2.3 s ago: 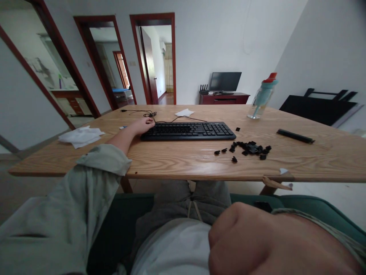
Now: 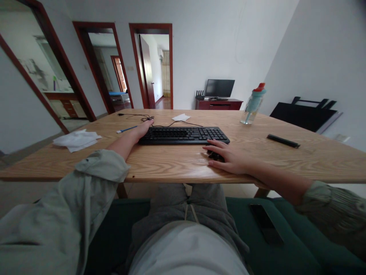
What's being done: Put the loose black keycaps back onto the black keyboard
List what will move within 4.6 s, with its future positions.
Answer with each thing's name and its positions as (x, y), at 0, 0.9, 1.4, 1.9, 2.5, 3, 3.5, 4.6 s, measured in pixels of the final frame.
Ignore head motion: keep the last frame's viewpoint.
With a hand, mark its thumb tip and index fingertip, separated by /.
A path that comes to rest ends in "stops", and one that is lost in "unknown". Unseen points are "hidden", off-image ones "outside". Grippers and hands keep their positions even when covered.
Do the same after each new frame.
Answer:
black keyboard: hidden (191, 135) (203, 134) (209, 135) stops
pile of black keycaps: (216, 157) (184, 158) (176, 152) (180, 153) stops
black keycap: hidden hidden hidden (171, 146) (170, 130) (168, 127) (171, 126) (173, 129)
right hand: (209, 164)/(202, 149) (180, 164)/(173, 155) (170, 158)/(166, 153) (191, 131)/(191, 134) (185, 144)/(183, 145) (185, 141)/(184, 140) (186, 134)/(186, 132) (187, 133)/(187, 134)

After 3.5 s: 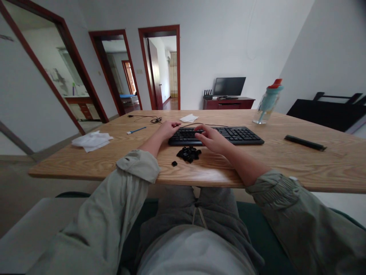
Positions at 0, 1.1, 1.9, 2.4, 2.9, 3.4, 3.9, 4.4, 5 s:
black keycap: hidden hidden hidden hidden hidden (197, 151) (201, 136) (200, 131) (196, 131)
left hand: (181, 128)/(182, 127) (181, 132)/(183, 131) (182, 132)/(182, 132) (176, 134)/(182, 133) (177, 136)/(181, 136) (175, 135)/(181, 133) (179, 134)/(186, 131) (199, 135)/(201, 133) (194, 132)/(198, 128)
right hand: (195, 135)/(194, 132) (195, 133)/(196, 135) (196, 133)/(196, 136) (196, 134)/(196, 137) (202, 147)/(198, 147) (202, 153)/(199, 151) (203, 138)/(200, 139) (200, 131)/(199, 132) (199, 133)/(200, 133)

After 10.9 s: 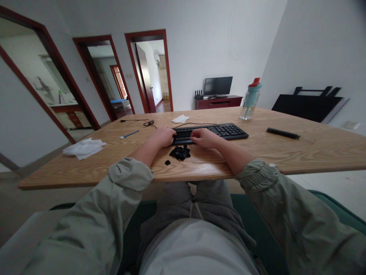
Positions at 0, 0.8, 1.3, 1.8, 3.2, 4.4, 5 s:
left hand: (172, 137)/(175, 137) (173, 138)/(177, 136) (174, 135)/(176, 135) (174, 135)/(176, 134) (174, 139)/(177, 137) (168, 137)/(174, 135) (176, 154)/(177, 150)

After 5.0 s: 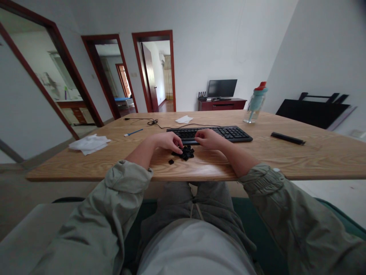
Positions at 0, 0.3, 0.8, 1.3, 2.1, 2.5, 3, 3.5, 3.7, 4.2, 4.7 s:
black keycap: hidden (181, 149) (180, 142) (179, 133) (174, 130) (175, 129) (169, 128) (171, 133) stops
left hand: (180, 153)/(181, 150) (179, 151)/(179, 150) (179, 146)/(181, 142) (177, 138)/(179, 133) (172, 133)/(171, 130) (176, 133)/(174, 130) (168, 132)/(167, 130) (169, 137)/(171, 134) (172, 137)/(172, 135) (174, 134)/(174, 130) (172, 136)/(175, 132)

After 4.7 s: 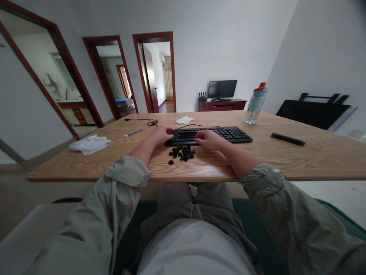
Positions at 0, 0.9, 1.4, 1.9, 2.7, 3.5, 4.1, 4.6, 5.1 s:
black keycap: (173, 133) (175, 137) (176, 137) (176, 143) (181, 135) (182, 134) (181, 135) hidden hidden
left hand: (172, 136)/(175, 133) (173, 139)/(176, 137) (175, 139)/(176, 139) (174, 146)/(177, 144) (180, 137)/(180, 138) (181, 136)/(180, 139) (180, 136)/(182, 133) (180, 137)/(184, 132) unknown

